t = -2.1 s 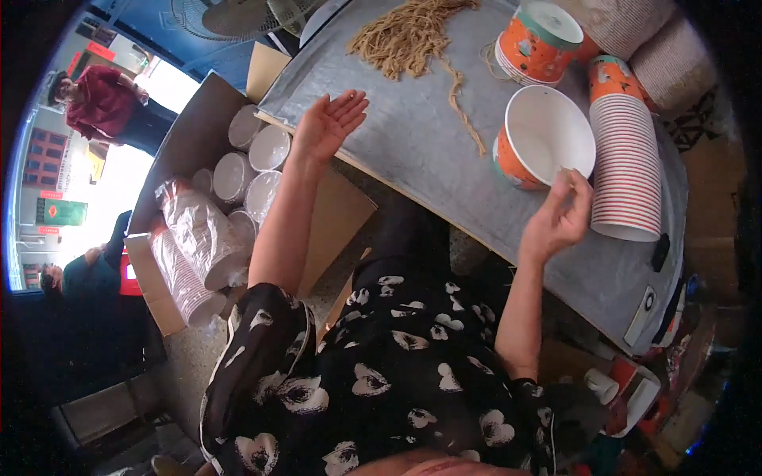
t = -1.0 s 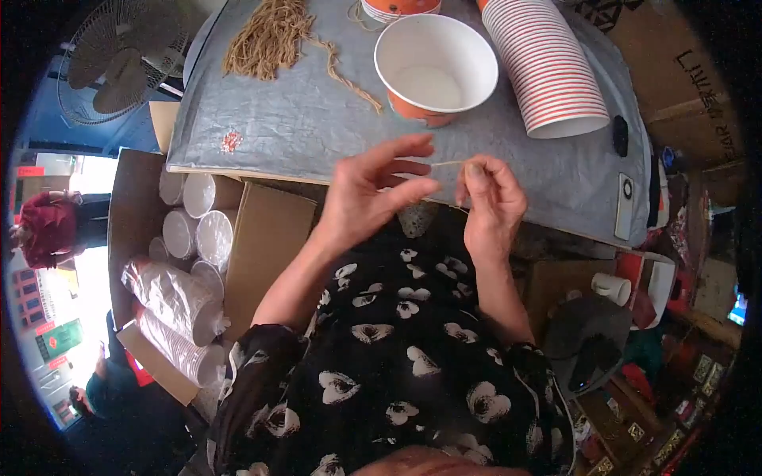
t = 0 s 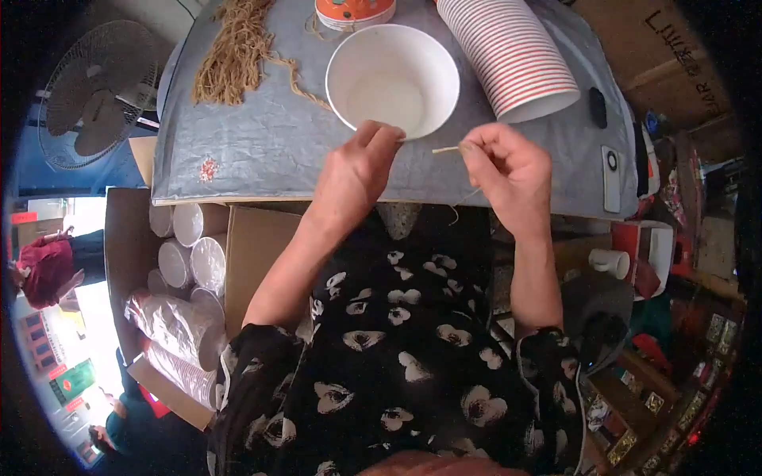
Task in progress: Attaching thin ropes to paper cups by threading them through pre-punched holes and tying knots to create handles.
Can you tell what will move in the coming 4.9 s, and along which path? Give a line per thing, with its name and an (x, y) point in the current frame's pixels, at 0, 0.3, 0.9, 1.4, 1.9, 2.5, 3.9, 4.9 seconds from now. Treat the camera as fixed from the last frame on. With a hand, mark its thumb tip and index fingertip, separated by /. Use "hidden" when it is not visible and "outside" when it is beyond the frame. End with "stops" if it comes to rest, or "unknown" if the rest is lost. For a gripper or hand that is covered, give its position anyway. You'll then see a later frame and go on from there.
orange paper cup with white inside: (392, 83) (413, 111) (418, 118) (418, 119) (410, 115) (405, 103) (375, 84) (369, 84)
thin tan rope piece: (458, 149) (430, 163) (420, 172) (422, 174) (417, 174) (421, 160) (423, 143) (447, 183)
left hand: (393, 147)/(398, 136) (390, 185)/(401, 170) (393, 192)/(404, 175) (393, 193)/(405, 176) (394, 189)/(406, 174) (393, 173)/(406, 163) (384, 131)/(384, 113) (422, 178)/(425, 166)
right hand: (464, 148)/(465, 149) (440, 158)/(442, 161) (430, 170)/(436, 170) (432, 170)/(439, 170) (426, 168)/(433, 168) (428, 154)/(434, 141) (426, 156)/(431, 150) (463, 171)/(449, 177)

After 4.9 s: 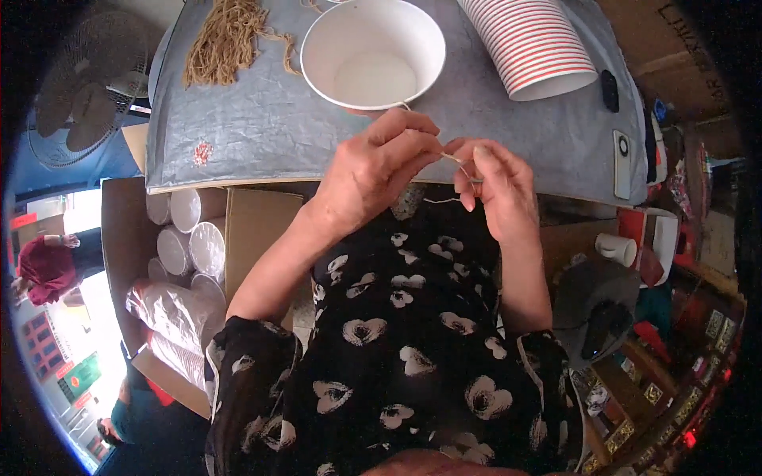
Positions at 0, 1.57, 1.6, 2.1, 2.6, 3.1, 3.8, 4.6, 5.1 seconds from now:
orange paper cup with white inside: (373, 56) (382, 47) (381, 46) (376, 45) (380, 46) (366, 38) stops
thin tan rope piece: (458, 164) (402, 114) (400, 114) (421, 138) (444, 141) (455, 129) (464, 92) (461, 80) (455, 80)
left hand: (431, 158)/(435, 146) (393, 106)/(394, 91) (392, 105)/(393, 90) (391, 97)/(391, 84) (402, 98)/(406, 77) (444, 125)/(437, 125) (454, 79)/(455, 96) (447, 72)/(451, 98) (430, 89)/(436, 92)
right hand: (476, 152)/(461, 157) (387, 118)/(400, 106) (386, 117)/(398, 105) (424, 146)/(417, 149) (452, 153)/(452, 149) (466, 136)/(468, 134) (491, 86)/(486, 88) (486, 79)/(490, 79) (473, 63)/(468, 68)

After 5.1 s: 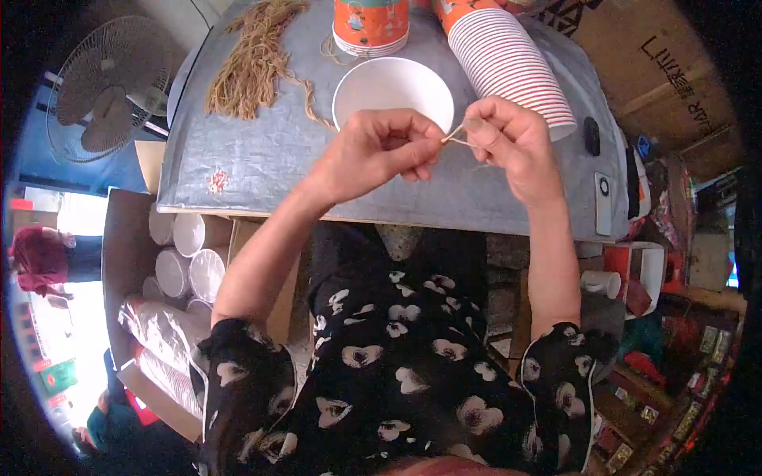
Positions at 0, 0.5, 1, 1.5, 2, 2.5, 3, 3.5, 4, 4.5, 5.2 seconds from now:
thin tan rope piece: (455, 138) (439, 156) (428, 162) (417, 154) (417, 149) (418, 149) (424, 152) (428, 160) stops
left hand: (435, 145)/(438, 148) (423, 163)/(426, 157) (416, 168)/(413, 153) (404, 157)/(399, 149) (403, 148)/(406, 143) (407, 155)/(411, 148) (415, 157)/(418, 152) (421, 166)/(422, 161) (416, 162)/(418, 162) (414, 161)/(415, 163) (419, 170)/(419, 166)
right hand: (470, 124)/(465, 128) (447, 135)/(442, 140) (429, 146)/(428, 156) (434, 141)/(426, 145) (420, 167)/(424, 147) (426, 161)/(429, 154) (435, 156)/(427, 158) (442, 151)/(434, 158) (436, 157)/(426, 157) (435, 165)/(429, 164) (432, 166)/(429, 165)

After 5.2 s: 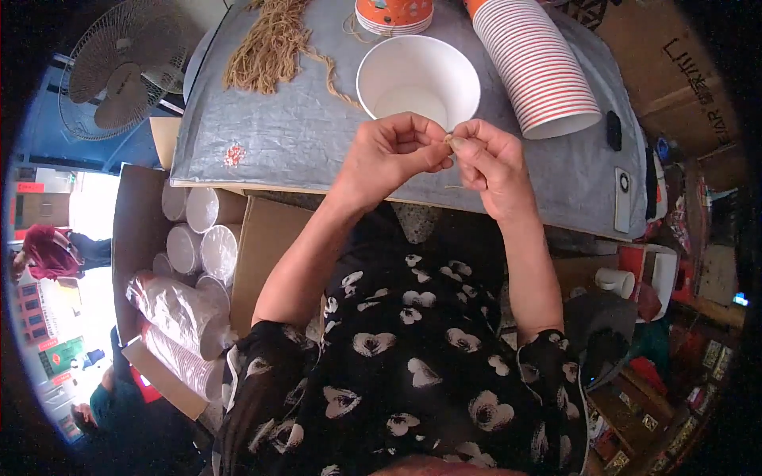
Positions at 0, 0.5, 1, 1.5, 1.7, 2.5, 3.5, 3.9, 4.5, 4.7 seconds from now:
thin tan rope piece: (449, 139) (451, 137) (450, 139) (452, 139) (448, 142) (446, 156) (448, 141) (447, 144) (448, 139) (449, 137)

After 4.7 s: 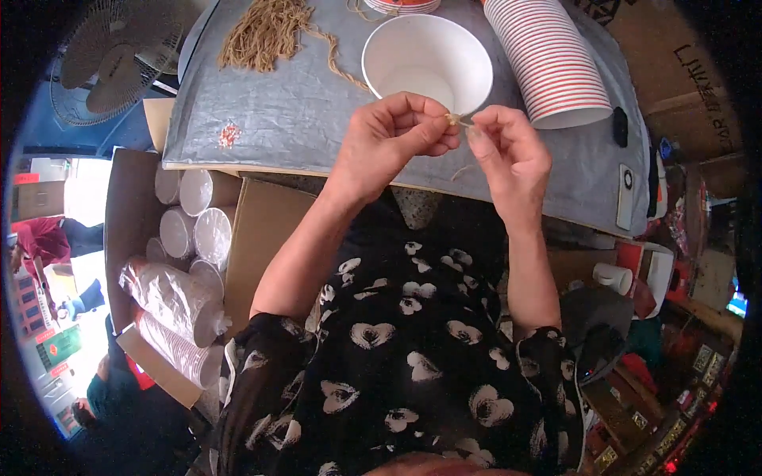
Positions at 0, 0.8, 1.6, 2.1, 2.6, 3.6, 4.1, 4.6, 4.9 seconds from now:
thin tan rope piece: (457, 121) (459, 124) (465, 124) (466, 128) (464, 114) (483, 123) (485, 112) (497, 124) (495, 130)
left hand: (441, 119)/(444, 116) (446, 125)/(446, 125) (450, 120)/(453, 126) (454, 129)/(457, 126) (454, 114)/(458, 121) (464, 123)/(462, 130) (471, 110)/(469, 116) (487, 123)/(483, 127) (482, 119)/(475, 124)
right hand: (472, 128)/(473, 119) (461, 129)/(466, 122) (472, 125)/(475, 119) (474, 120)/(471, 115) (507, 118)/(504, 118) (519, 113)/(502, 108) (507, 134)/(507, 135) (501, 123)/(491, 121) (521, 128)/(508, 123)

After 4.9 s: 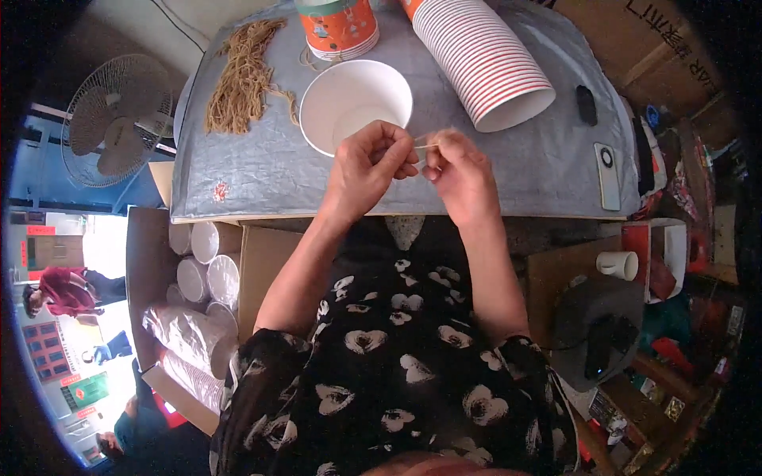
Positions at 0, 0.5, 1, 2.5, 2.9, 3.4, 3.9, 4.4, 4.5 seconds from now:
thin tan rope piece: (424, 146) (415, 139) (422, 158) (415, 131) (417, 130) (419, 120) (405, 129) (393, 139) (389, 139)
left hand: (408, 140)/(406, 146) (403, 132)/(404, 137) (400, 132)/(402, 139) (392, 125)/(413, 127) (407, 118)/(420, 132) (404, 118)/(417, 128) (388, 132)/(393, 134) (381, 147)/(383, 141) (379, 147)/(380, 137)
right hand: (448, 137)/(437, 136) (445, 139)/(438, 136) (429, 150)/(415, 160) (436, 140)/(437, 139) (430, 127)/(428, 125) (432, 116)/(430, 116) (418, 117)/(412, 124) (398, 122)/(396, 134) (394, 124)/(395, 137)

